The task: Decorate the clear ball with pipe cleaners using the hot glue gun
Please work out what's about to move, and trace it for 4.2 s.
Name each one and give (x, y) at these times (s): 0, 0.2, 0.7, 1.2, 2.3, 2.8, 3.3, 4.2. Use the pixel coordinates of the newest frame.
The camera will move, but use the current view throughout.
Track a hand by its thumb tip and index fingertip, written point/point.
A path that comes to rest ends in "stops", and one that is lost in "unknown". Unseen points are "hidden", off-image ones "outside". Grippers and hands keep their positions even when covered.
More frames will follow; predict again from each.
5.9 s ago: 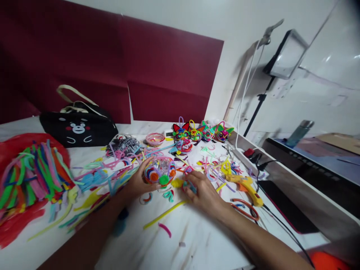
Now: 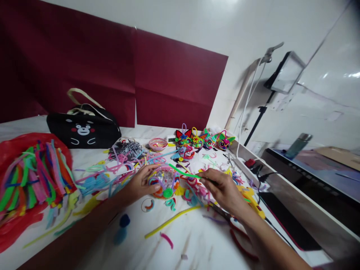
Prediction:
clear ball decorated with pipe cleaners: (163, 181) (166, 184) stops
long green pipe cleaner: (202, 177) (203, 176) (195, 168) (193, 169) (189, 224) (188, 235) stops
long yellow pipe cleaner: (186, 211) (186, 211) (186, 211) (186, 211) (186, 211) (183, 213) (209, 156) (197, 172)
left hand: (160, 185)/(160, 167) (163, 189)/(163, 169) (163, 194)/(163, 173) (161, 195)/(164, 175) (159, 188)/(164, 173) stops
right hand: (201, 179)/(196, 180) (197, 176)/(193, 179) (193, 172)/(190, 173) (194, 176)/(187, 176) (183, 243)/(187, 249) (173, 222)/(176, 225) (209, 158)/(204, 156) (189, 175)/(184, 175)

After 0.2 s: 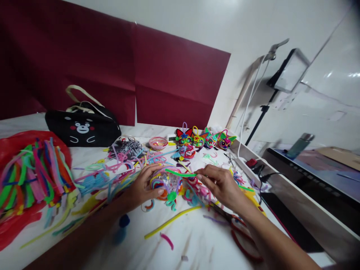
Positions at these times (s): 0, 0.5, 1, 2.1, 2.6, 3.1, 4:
long green pipe cleaner: (205, 177) (197, 168) (195, 169) (191, 227) (189, 238) stops
long yellow pipe cleaner: (186, 211) (186, 211) (186, 211) (186, 211) (183, 213) (211, 156) (198, 171)
right hand: (198, 176)/(194, 179) (194, 172)/(190, 173) (195, 176)/(188, 175) (184, 244)/(187, 250) (173, 223)/(177, 225) (211, 158)/(206, 156) (190, 175)/(185, 175)

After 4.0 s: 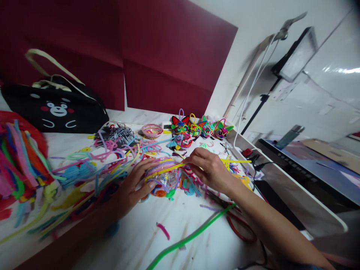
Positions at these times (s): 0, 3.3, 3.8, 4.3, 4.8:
long yellow pipe cleaner: (197, 161) (208, 169) stops
yellow hot glue gun: (245, 182) (245, 182) (253, 179) (246, 178) (221, 196)
right hand: (189, 165)/(183, 165) (256, 196)/(251, 192) (256, 188)/(254, 190) (254, 206)/(246, 189) (211, 211)/(205, 210)

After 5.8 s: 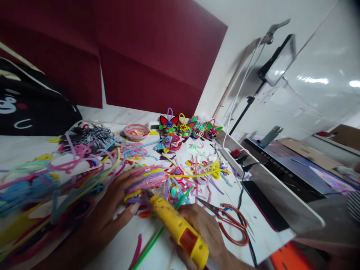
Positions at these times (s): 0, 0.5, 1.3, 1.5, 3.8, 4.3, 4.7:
yellow hot glue gun: (180, 229) (180, 230) (177, 234) (174, 231) (172, 229) (180, 225) (183, 219)
right hand: (176, 239)/(174, 221) (181, 244)/(175, 219) (175, 245)/(173, 230) (173, 240)/(172, 229) (177, 236)/(175, 235) (184, 230)/(181, 229) (187, 223)/(186, 227)

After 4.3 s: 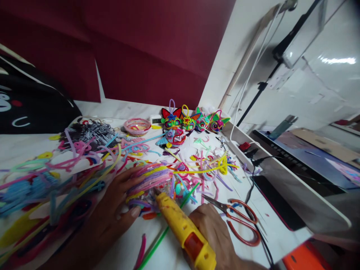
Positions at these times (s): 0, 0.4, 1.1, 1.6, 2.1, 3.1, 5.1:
yellow hot glue gun: (184, 230) (189, 225) (191, 224) (188, 225) (193, 222) (193, 216) (174, 238)
right hand: (189, 236)/(186, 233) (193, 229)/(192, 231) (194, 229)/(192, 228) (193, 230)/(190, 229) (196, 225)/(193, 226) (196, 225)/(195, 225) (181, 238)/(181, 243)

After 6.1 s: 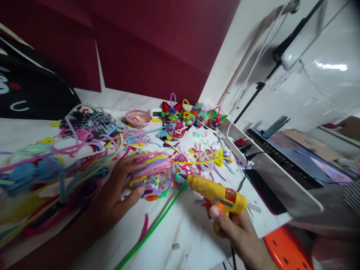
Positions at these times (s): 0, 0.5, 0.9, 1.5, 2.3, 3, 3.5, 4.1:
long yellow pipe cleaner: (201, 163) (201, 163) (201, 163) (199, 159) (186, 163) stops
yellow hot glue gun: (218, 197) (203, 223) (193, 213) stops
right hand: (210, 208)/(206, 206) (212, 246)/(206, 244) (205, 207)/(208, 209) (197, 159)/(196, 163) (177, 168)/(177, 169) (171, 170)/(175, 173) (173, 170)/(177, 176) (172, 169)/(172, 172)

